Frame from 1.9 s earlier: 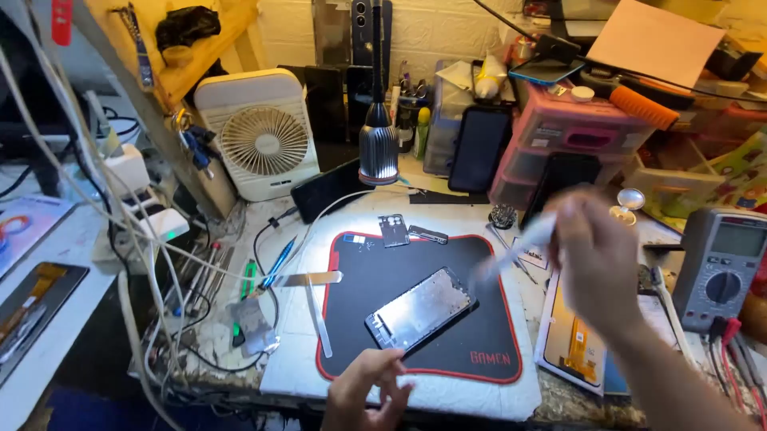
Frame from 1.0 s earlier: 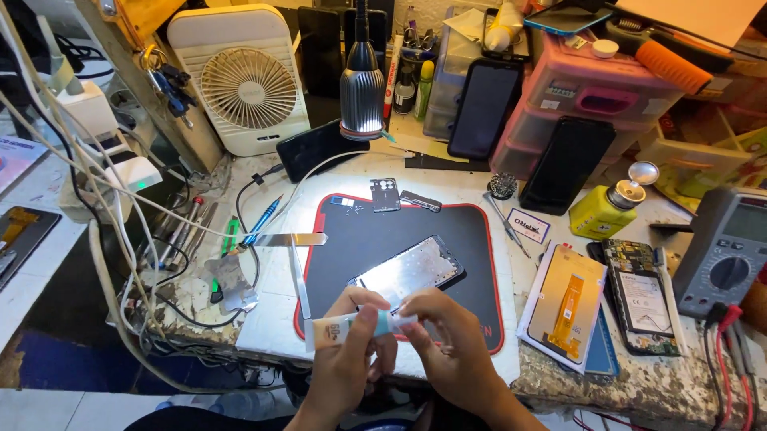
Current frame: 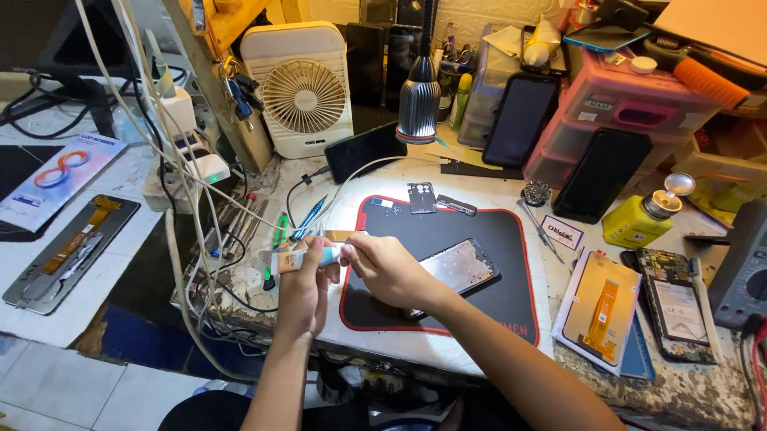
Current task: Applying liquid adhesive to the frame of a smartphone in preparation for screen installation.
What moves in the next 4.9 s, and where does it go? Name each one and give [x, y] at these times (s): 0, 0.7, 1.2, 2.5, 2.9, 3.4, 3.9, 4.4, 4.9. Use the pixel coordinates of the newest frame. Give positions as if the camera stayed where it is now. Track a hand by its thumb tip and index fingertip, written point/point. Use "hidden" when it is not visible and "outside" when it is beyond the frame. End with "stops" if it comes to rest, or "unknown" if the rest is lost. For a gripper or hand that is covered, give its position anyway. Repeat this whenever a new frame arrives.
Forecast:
white glue tube with teal neck: [308, 259] [356, 250] [351, 251] [394, 267] stops
small white glue cap: [348, 253] [499, 249] hidden [520, 253] stops
black smartphone frame with silver plate: [443, 277] [443, 277] [440, 279] [475, 292] stops
left hand: [318, 239]/[329, 249] [375, 239]/[380, 240] [369, 240]/[372, 235] [411, 265]/[413, 271] [411, 265]/[413, 270] [413, 267]/[415, 266] [414, 266]/[414, 272] stops
right hand: [344, 248]/[349, 265] [498, 251]/[494, 249] [470, 297]/[439, 240] [496, 319]/[561, 241] [497, 318]/[556, 242] [496, 319]/[551, 243] stops

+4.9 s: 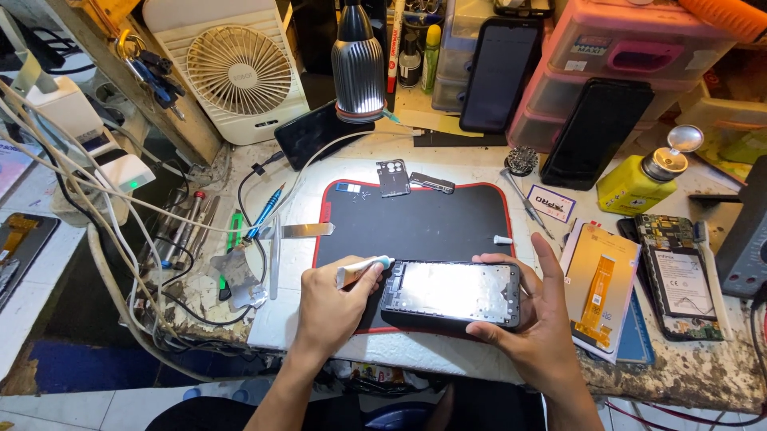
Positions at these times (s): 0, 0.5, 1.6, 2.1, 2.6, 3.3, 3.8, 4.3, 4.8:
right hand: [471, 327]/[534, 231] [471, 328]/[534, 233] [469, 332]/[534, 236] [468, 334]/[533, 241] stops

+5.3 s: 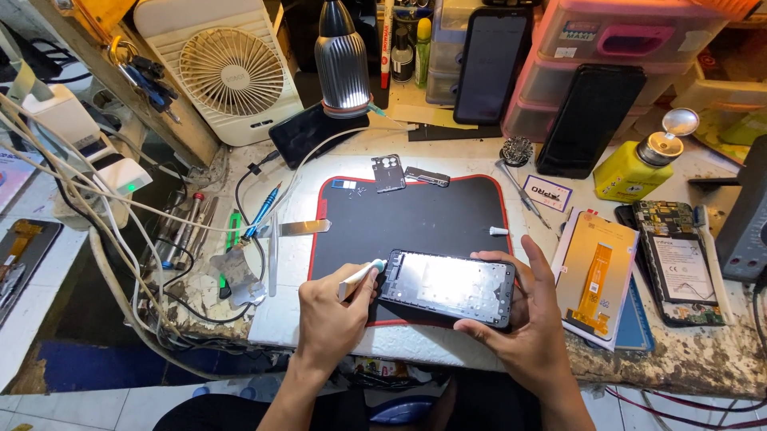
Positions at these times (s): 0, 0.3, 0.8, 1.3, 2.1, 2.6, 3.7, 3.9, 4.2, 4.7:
white glue tube with teal neck: [360, 278] [358, 280] [358, 284] [356, 288] [354, 294] [351, 299] [348, 309] stops
black smartphone frame with silver plate: [447, 287] [446, 288] [447, 288] [447, 288] [447, 289] [446, 288] [446, 290] [446, 290] [446, 292] [447, 305]
left hand: [376, 276]/[377, 270] [375, 277]/[376, 275] [373, 282]/[375, 276] [372, 286]/[373, 277] [369, 292]/[371, 285] [367, 297]/[369, 286] [363, 306]/[368, 300] [362, 307]/[365, 301] [362, 310]/[365, 302] [362, 310]/[363, 318]
right hand: [460, 325]/[523, 234] [460, 325]/[523, 236] [460, 325]/[523, 236] [460, 327]/[521, 237] [459, 327]/[523, 237] [459, 328]/[521, 237] [458, 329]/[521, 239] [458, 328]/[521, 239] [457, 332]/[521, 242] [449, 354]/[522, 276]

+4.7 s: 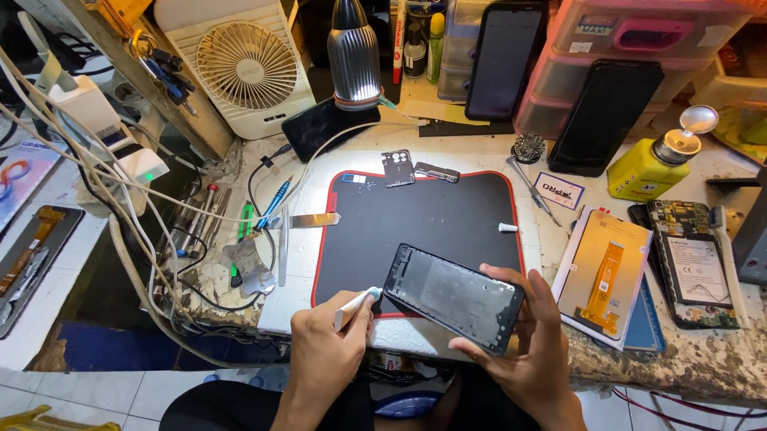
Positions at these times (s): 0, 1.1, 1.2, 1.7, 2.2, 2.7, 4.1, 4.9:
white glue tube with teal neck: [356, 305] [363, 339] [362, 336] [365, 320] [322, 267] [305, 256] [389, 249] [419, 246]
black smartphone frame with silver plate: [453, 298] [415, 328] [410, 328] [413, 331] [429, 296] [429, 292] [433, 298] [437, 301]
left hand: [369, 301]/[369, 309] [370, 327]/[363, 319] [370, 320]/[374, 314] [375, 306]/[391, 302] [336, 259]/[343, 251] [315, 257]/[319, 238] [394, 257]/[400, 257] [423, 250]/[426, 253]
right hand: [453, 347]/[528, 271] [461, 413]/[491, 347] [469, 400]/[488, 348] [455, 340]/[433, 331] [460, 307]/[440, 295] [451, 300]/[430, 288] [451, 310]/[436, 300] [456, 316]/[438, 302]

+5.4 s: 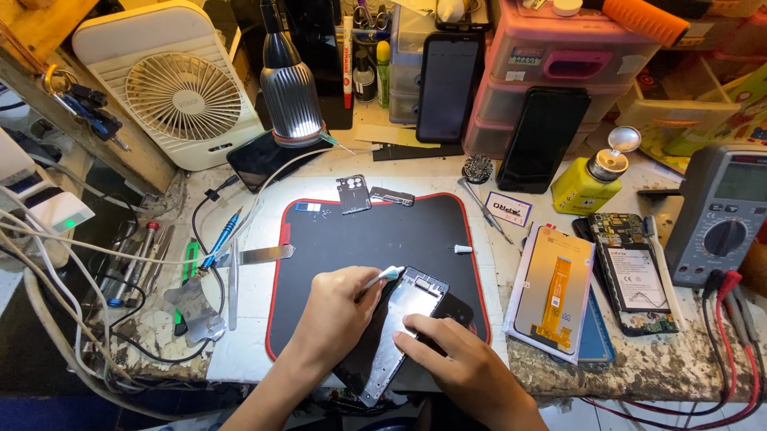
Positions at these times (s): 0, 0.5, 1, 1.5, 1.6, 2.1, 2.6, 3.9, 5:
white glue tube with teal neck: [379, 278] [384, 277] [386, 277] [386, 279] [387, 280] [384, 282] [382, 287] [375, 298] [369, 306]
left hand: [380, 281]/[381, 288] [380, 279]/[360, 302] [380, 280]/[364, 303] [380, 282]/[364, 305] [379, 283]/[364, 304] [377, 285]/[361, 309] [372, 289]/[357, 315] [368, 299]/[351, 327] [361, 310]/[343, 337]

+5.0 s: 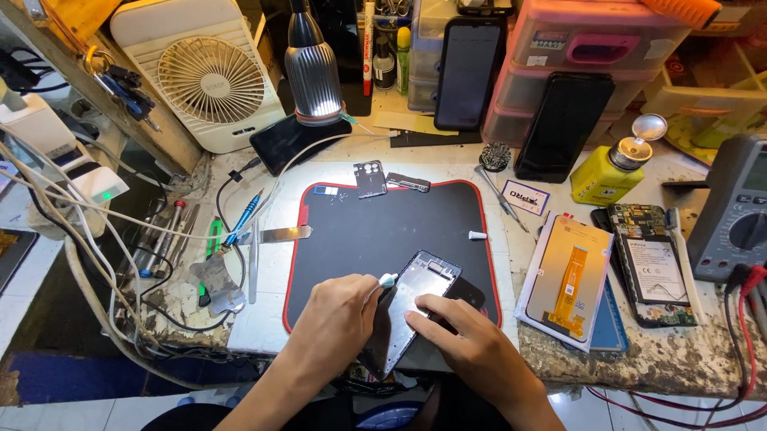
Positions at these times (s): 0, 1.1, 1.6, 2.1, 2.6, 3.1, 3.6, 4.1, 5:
white glue tube with teal neck: [383, 283] [376, 293] [371, 297] [366, 303] [362, 309] [357, 315] [355, 318] [351, 323] [344, 331]
left hand: [375, 286]/[357, 310] [368, 298]/[350, 321] [364, 304]/[348, 326] [359, 310]/[343, 335] [354, 317]/[340, 341] [349, 321]/[334, 345] [347, 326]/[331, 350] [343, 331]/[326, 356] [333, 341]/[313, 367]

